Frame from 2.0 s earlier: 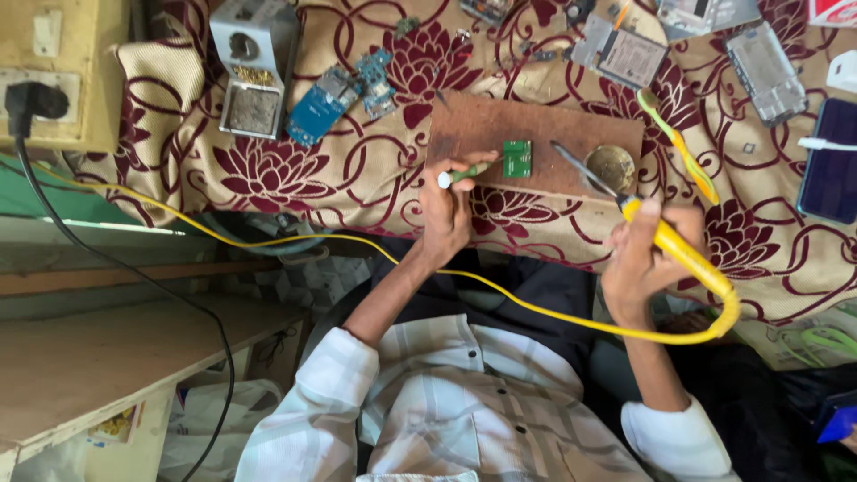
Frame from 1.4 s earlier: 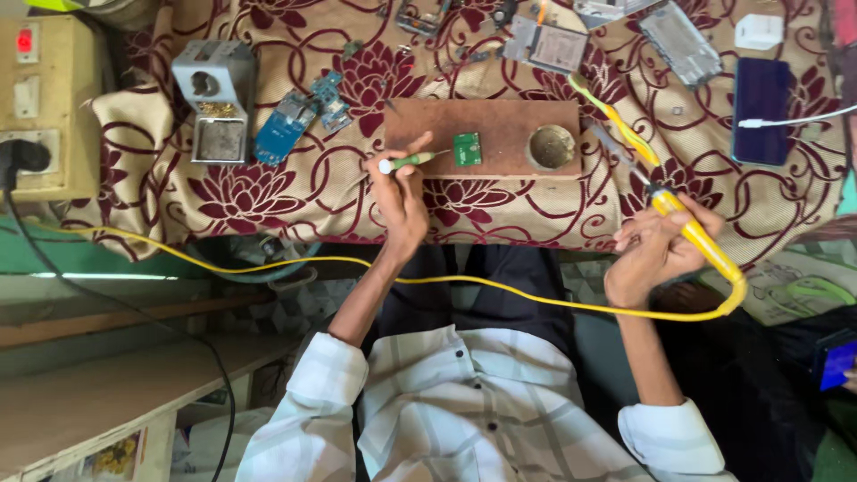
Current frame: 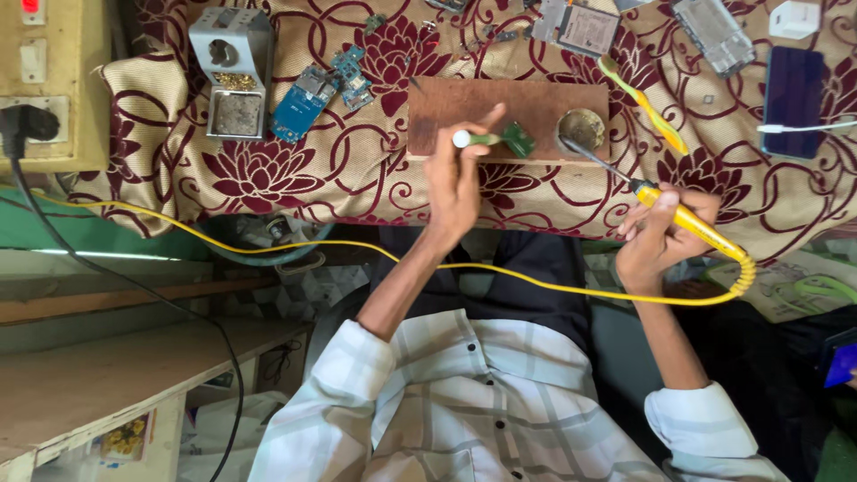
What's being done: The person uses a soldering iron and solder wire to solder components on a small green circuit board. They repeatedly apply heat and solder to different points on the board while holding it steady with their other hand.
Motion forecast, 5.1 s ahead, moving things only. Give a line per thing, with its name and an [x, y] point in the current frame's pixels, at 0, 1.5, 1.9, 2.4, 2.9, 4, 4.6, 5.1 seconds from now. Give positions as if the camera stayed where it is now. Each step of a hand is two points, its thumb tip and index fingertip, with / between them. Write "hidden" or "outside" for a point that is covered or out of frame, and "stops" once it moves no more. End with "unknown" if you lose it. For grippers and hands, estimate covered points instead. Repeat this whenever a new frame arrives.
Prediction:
yellow soldering iron: [659, 201] [651, 214] [647, 214] [637, 216] [613, 199] [605, 184] [604, 183] [602, 165]
green screwdriver with white cap: [481, 139] [494, 149] [475, 142] [468, 135] [459, 126] [446, 119] [434, 126] [447, 130]
small green circuit board: [517, 139] [518, 143] [514, 137] [510, 129] [510, 124] [504, 120] stops
left hand: [472, 140]/[477, 136] [486, 149]/[490, 144] [471, 138]/[473, 137] [463, 133]/[463, 130] [450, 124]/[454, 121] [439, 120]/[439, 113] [422, 128]/[428, 121] [436, 132]/[440, 127]
right hand: [668, 193]/[666, 200] [660, 224]/[656, 205] [655, 226]/[655, 205] [645, 227]/[647, 206] [606, 201]/[619, 184] [607, 183]/[610, 176] [609, 186]/[610, 173] [609, 168]/[606, 155]

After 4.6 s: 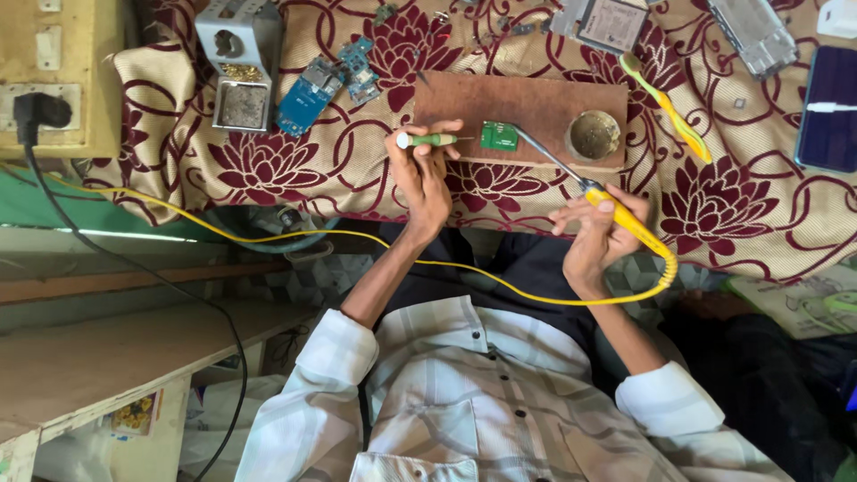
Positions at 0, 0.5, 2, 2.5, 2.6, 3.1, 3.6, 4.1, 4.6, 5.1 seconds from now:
yellow soldering iron: [603, 201] [602, 182] [601, 186] [599, 182] [601, 174] [594, 142] [579, 91] [587, 144] [717, 197] [719, 181]
green screwdriver with white cap: [431, 139] [444, 144] [447, 152] [449, 156] [450, 155] [453, 153] stops
left hand: [419, 142]/[425, 134] [432, 146]/[437, 140] [442, 155]/[441, 145] [442, 153]/[441, 147] [444, 156]/[442, 148] [446, 155]/[446, 146] stops
right hand: [608, 205]/[610, 190] [608, 186]/[607, 172] [604, 179]/[607, 187] [599, 174]/[606, 181] [600, 164]/[608, 176] [587, 128]/[597, 150] [564, 95]/[577, 103] [577, 143]/[591, 138] [741, 184]/[729, 200] [730, 159]/[728, 182]

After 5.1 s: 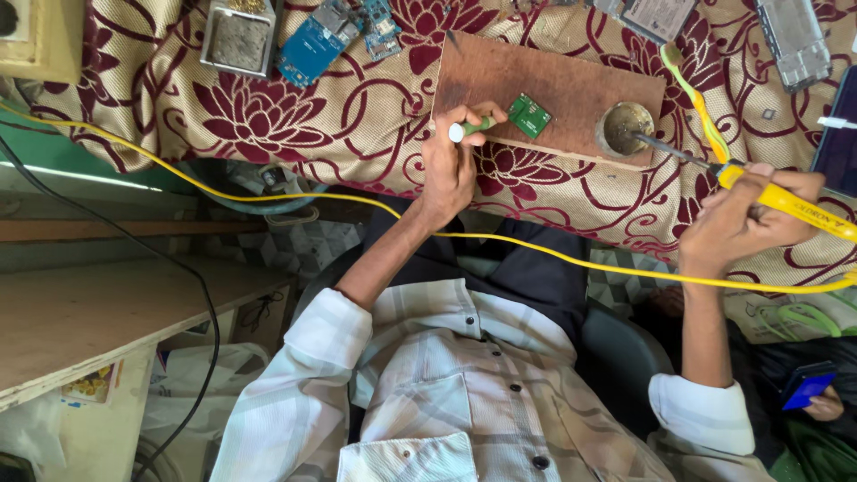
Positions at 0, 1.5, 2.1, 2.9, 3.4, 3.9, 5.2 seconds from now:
yellow soldering iron: [746, 183] [628, 182] stops
right hand: [764, 163]/[754, 185] [640, 181]/[632, 162] [641, 181]/[629, 164] [642, 176]/[630, 165] [641, 178]/[629, 162] [643, 179]/[628, 164] [639, 178]/[622, 169]

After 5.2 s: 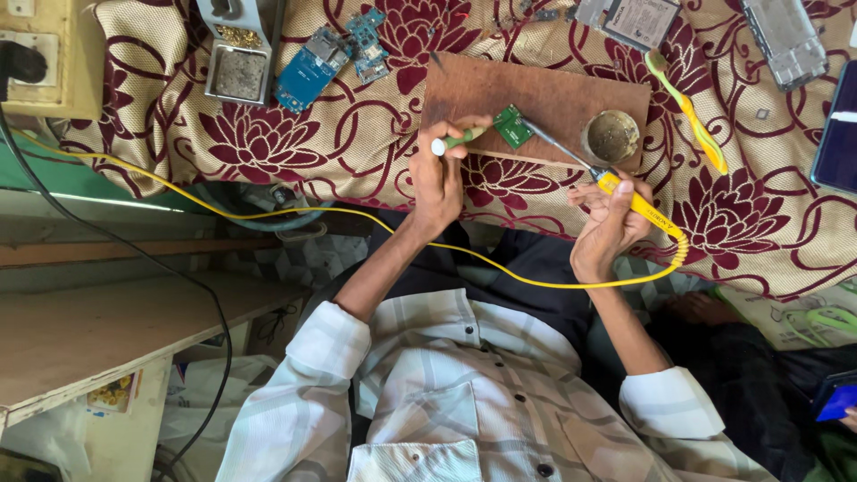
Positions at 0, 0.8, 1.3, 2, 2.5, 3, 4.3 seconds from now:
yellow soldering iron: [615, 187] [598, 209] [582, 224] [666, 213] [735, 229] [706, 207] [625, 187]
green screwdriver with white cap: [461, 138] [460, 115] [425, 115] [425, 107] [417, 108] [422, 114] [440, 118]
small green circuit board: [513, 127] [503, 118] [495, 119] stops
left hand: [454, 138]/[457, 134] [452, 111]/[455, 99] [412, 115]/[417, 102] [405, 102]/[421, 98] [397, 103]/[413, 96] [402, 108]/[418, 101] [421, 109]/[436, 105]
right hand: [629, 186]/[613, 177] [607, 207]/[595, 199] [586, 226]/[581, 205] [673, 216]/[669, 194] [759, 228]/[743, 219] [721, 198]/[707, 206] [631, 189]/[626, 173]

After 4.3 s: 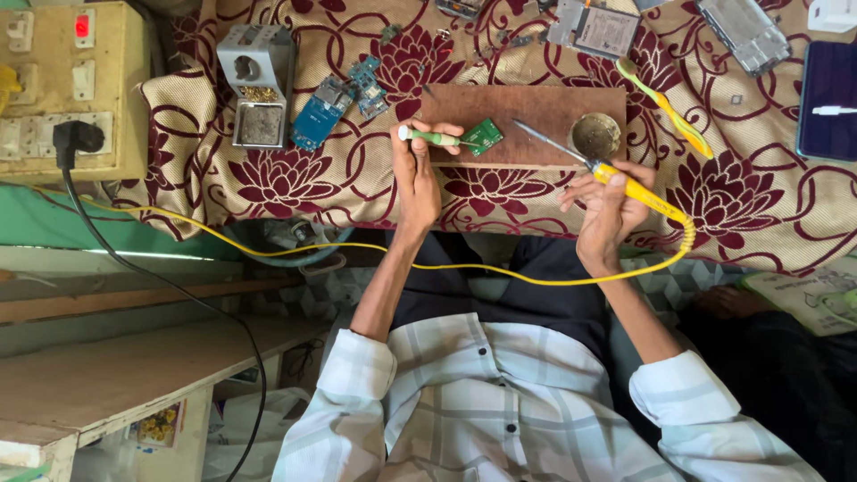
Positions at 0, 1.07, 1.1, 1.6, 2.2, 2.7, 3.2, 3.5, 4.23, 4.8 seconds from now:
green screwdriver with white cap: [434, 138] [424, 142] [423, 143] [427, 142] [426, 150] [422, 148] [426, 150] [431, 151] stops
left hand: [415, 133]/[429, 128] [408, 140]/[420, 137] [409, 140]/[420, 138] [417, 143]/[424, 139] [417, 150]/[424, 145] [415, 148]/[419, 144] [418, 150]/[423, 144] [423, 150]/[427, 145] stops
right hand: [620, 178]/[615, 165] [619, 183]/[608, 169] [620, 183]/[609, 169] [620, 181]/[604, 166] [636, 177]/[617, 168] [623, 178]/[605, 168] [627, 166]/[611, 159] [618, 169]/[606, 160] [612, 168]/[599, 160] [605, 169]/[597, 166]

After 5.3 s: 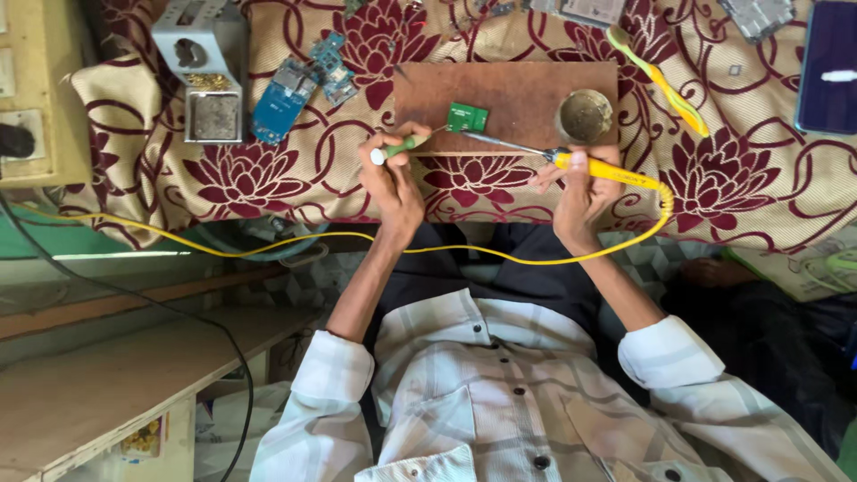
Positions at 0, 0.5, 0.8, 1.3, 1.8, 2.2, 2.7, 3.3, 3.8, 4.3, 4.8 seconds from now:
yellow soldering iron: [576, 162] [585, 154] [580, 158] [603, 152] [589, 157] [582, 160] [579, 162] [548, 146] [576, 181] [581, 163] [611, 175]
green screwdriver with white cap: [402, 146] [404, 144] [404, 147] [405, 146] [406, 144] [407, 148] [414, 148] [420, 151] [413, 143] [427, 146] [447, 138]
small green circuit board: [466, 118] [467, 116] [467, 119] [467, 120] [465, 118] [464, 119] [467, 116] [460, 108] [457, 111] [473, 109] [494, 114]
left hand: [396, 148]/[398, 138] [399, 147]/[399, 137] [400, 152]/[400, 138] [398, 145]/[400, 139] [401, 146]/[400, 138] [405, 146]/[402, 138] [411, 147]/[407, 140] [422, 151]/[414, 143] [406, 147]/[407, 142] [418, 156]/[422, 146] [430, 148]/[434, 145]
right hand: [580, 152]/[573, 153] [598, 149]/[586, 144] [593, 152]/[580, 145] [624, 148]/[604, 141] [603, 149]/[586, 146] [591, 154]/[587, 157] [583, 150]/[584, 159] [537, 130]/[553, 147] [573, 174]/[580, 179] [577, 168]/[578, 151] [610, 185]/[616, 163]

